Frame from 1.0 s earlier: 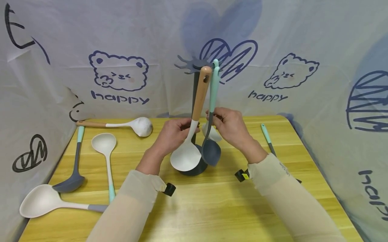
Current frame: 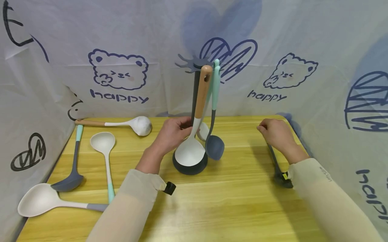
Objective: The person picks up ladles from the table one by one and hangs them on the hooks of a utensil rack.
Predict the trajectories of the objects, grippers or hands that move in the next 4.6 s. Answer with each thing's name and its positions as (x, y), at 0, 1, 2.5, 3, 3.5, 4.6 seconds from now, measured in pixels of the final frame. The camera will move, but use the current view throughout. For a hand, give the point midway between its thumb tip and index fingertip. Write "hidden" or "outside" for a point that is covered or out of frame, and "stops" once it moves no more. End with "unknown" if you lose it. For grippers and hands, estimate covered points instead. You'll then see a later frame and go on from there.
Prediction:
dark spatula with mint handle: (273, 159) (273, 159) (273, 155) (271, 151) (255, 123) (233, 100)
right hand: (253, 128) (267, 150) (264, 152) (264, 149) (249, 125) (226, 105)

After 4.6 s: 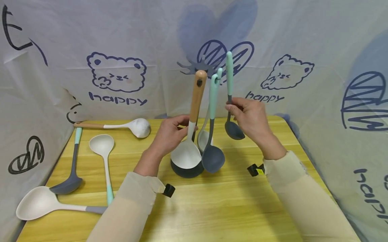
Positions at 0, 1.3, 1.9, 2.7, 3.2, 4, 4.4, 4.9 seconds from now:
dark spatula with mint handle: (230, 101) (225, 102) (218, 104) (211, 64) stops
left hand: (195, 124) (195, 124) (194, 124) (194, 124) (189, 122) (177, 133) (169, 139) (156, 150)
right hand: (223, 106) (218, 107) (214, 108) (218, 108) (201, 125) (191, 129) (191, 127) (190, 126)

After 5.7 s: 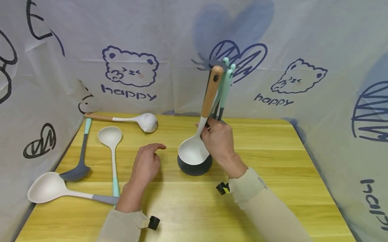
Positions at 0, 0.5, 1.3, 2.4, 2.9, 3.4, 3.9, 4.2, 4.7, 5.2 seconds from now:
white ladle with gray handle: (77, 194) (77, 194) (77, 194) (77, 193) (78, 194) (77, 192) (93, 166) (115, 152) (162, 140) (186, 130)
white ladle with wooden handle: (203, 119) (203, 119) (211, 119) (223, 119) (226, 119) (228, 120) stops
dark gray utensil rack: (204, 116) (206, 115) (209, 114) (213, 115) stops
left hand: (160, 149) (159, 149) (126, 157) (88, 185) (93, 192) (94, 190) (107, 164) (124, 149) (168, 139) (189, 132)
right hand: (197, 123) (200, 127) (203, 127) (222, 125) (226, 121) (228, 121) (228, 121) (229, 122) (229, 121) (231, 116)

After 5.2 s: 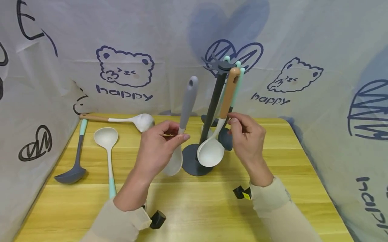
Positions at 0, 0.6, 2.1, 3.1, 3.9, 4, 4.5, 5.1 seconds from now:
white ladle with gray handle: (181, 131) (193, 125) (202, 119) stops
left hand: (185, 133) (196, 128) (203, 123) (198, 122) (123, 141) (120, 144) (113, 165) (116, 167)
right hand: (227, 116) (217, 118) (219, 118) stops

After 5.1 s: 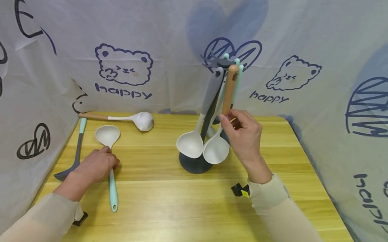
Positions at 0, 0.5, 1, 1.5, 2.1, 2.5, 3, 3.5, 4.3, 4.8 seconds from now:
white ladle with mint handle: (112, 165) (118, 157) (131, 142) (157, 130) (177, 113) (182, 110) (185, 110) (187, 110) stops
left hand: (115, 166) (127, 162) (140, 140) (160, 126) (179, 112) (184, 110) (188, 110) (189, 109) (192, 107) (194, 110)
right hand: (220, 116) (219, 116) (220, 116) (220, 116) (219, 116) (219, 116) (220, 116) (219, 116) (221, 116) (230, 111)

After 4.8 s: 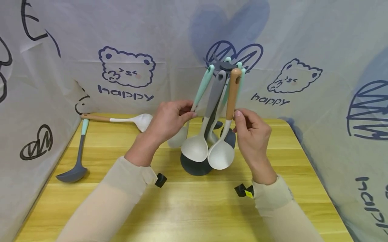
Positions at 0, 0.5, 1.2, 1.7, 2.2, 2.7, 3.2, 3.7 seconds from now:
white ladle with wooden handle: (229, 122) (221, 123) stops
dark gray utensil rack: (212, 119) (212, 119) (210, 120) (207, 119) (205, 119) (205, 119) (201, 122) (201, 122)
left hand: (195, 112) (194, 112) (193, 112) (177, 110) (159, 111) (156, 112) (154, 115) (150, 117)
right hand: (232, 113) (234, 111) (212, 118) (207, 125) (203, 127) (204, 129) (199, 130) (199, 129)

